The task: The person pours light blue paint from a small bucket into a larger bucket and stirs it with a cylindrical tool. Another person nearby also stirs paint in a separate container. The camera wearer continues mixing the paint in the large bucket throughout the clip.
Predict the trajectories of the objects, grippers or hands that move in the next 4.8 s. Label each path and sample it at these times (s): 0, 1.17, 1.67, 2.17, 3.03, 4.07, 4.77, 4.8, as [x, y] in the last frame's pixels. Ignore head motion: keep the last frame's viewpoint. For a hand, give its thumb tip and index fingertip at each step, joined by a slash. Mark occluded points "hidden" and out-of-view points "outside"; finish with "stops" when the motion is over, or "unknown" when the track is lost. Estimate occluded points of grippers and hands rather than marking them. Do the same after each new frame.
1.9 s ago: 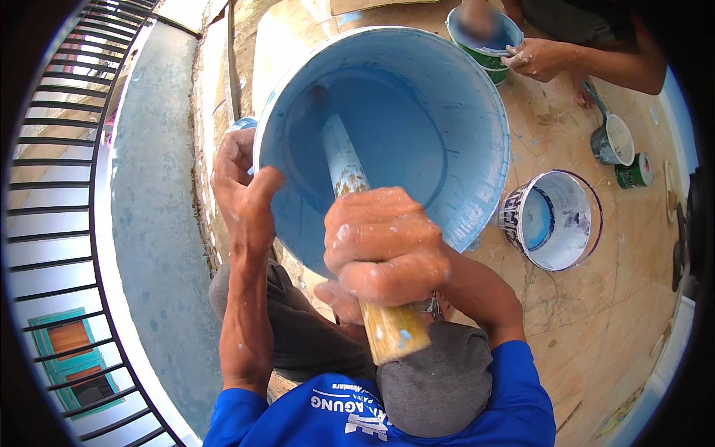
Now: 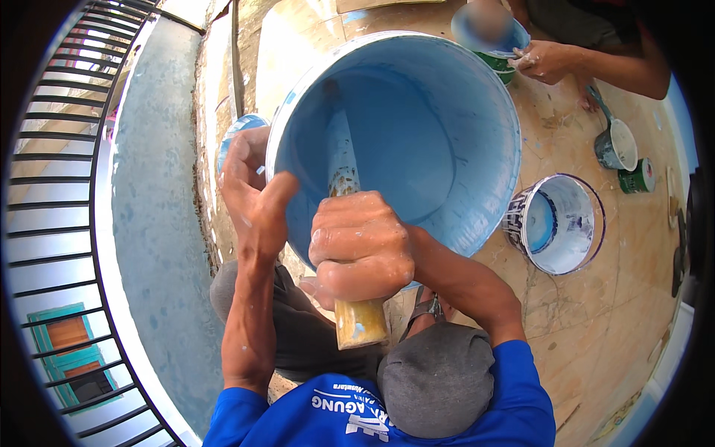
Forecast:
bamboo stirring stick: [350, 218] [349, 201] [307, 121] [272, 69] [334, 81] [335, 92] [317, 105] [317, 108]
large light blue paint bucket: [393, 151] [363, 137] [335, 85] [341, 80] [372, 119] [378, 105] [385, 107] [383, 112]
left hand: [284, 175]/[282, 140] [253, 135]/[258, 114] [253, 64]/[255, 66] [271, 64]/[277, 67] [297, 169]/[296, 169] [289, 93]/[292, 89] [297, 96]/[285, 96] [296, 96]/[283, 96]
right hand: [320, 291]/[339, 275] [304, 244]/[344, 231] [280, 141]/[298, 130] [243, 83]/[255, 79] [298, 91]/[316, 81] [301, 94]/[320, 87] [284, 109]/[299, 108] [285, 109]/[301, 107]

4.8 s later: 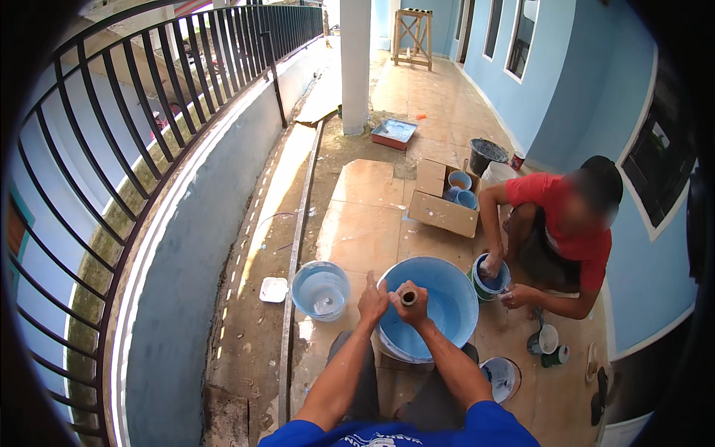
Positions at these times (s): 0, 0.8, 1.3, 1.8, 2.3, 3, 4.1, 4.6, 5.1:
bamboo stirring stick: [409, 302] [413, 295] [422, 315] [414, 301] [414, 294] [416, 291] [423, 311] [435, 296] [431, 285]
right hand: [390, 292]/[400, 296] [392, 284]/[401, 289] [402, 314]/[413, 317] [397, 293]/[409, 296] [397, 284]/[405, 291] [397, 279]/[405, 286] [413, 297]/[421, 301] [419, 288]/[428, 294] [419, 277]/[426, 283]

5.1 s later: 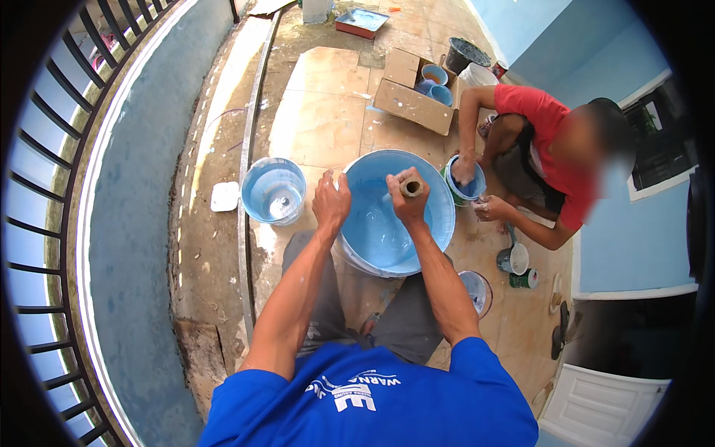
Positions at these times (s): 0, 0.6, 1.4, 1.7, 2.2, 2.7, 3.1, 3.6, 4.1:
bamboo stirring stick: [404, 192] [404, 196] [401, 208] [381, 208] [404, 222] [412, 189] [397, 197] [384, 231] [416, 220]
right hand: [391, 181]/[398, 189] [386, 182]/[396, 189] [380, 200]/[393, 206] [361, 197]/[370, 203] [392, 205]/[403, 211] [398, 169]/[406, 178] [380, 176]/[388, 186] [367, 224]/[377, 230] [406, 207]/[415, 214]

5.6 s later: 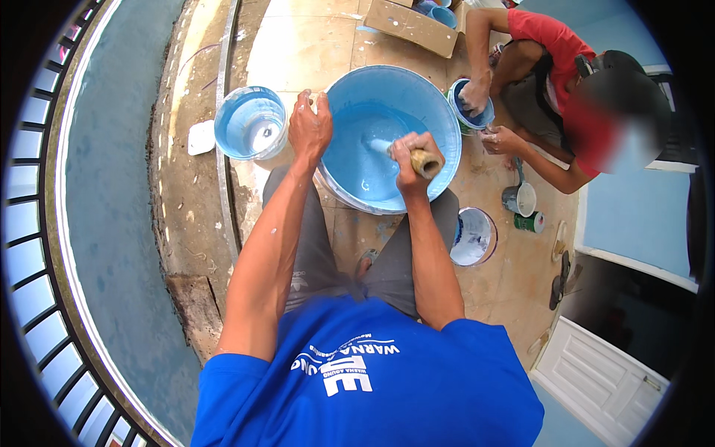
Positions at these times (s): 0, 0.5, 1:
bamboo stirring stick: [404, 154] [413, 167] [401, 173]
right hand: [396, 144]/[406, 153] [413, 151]/[425, 160] [399, 163]/[409, 172]

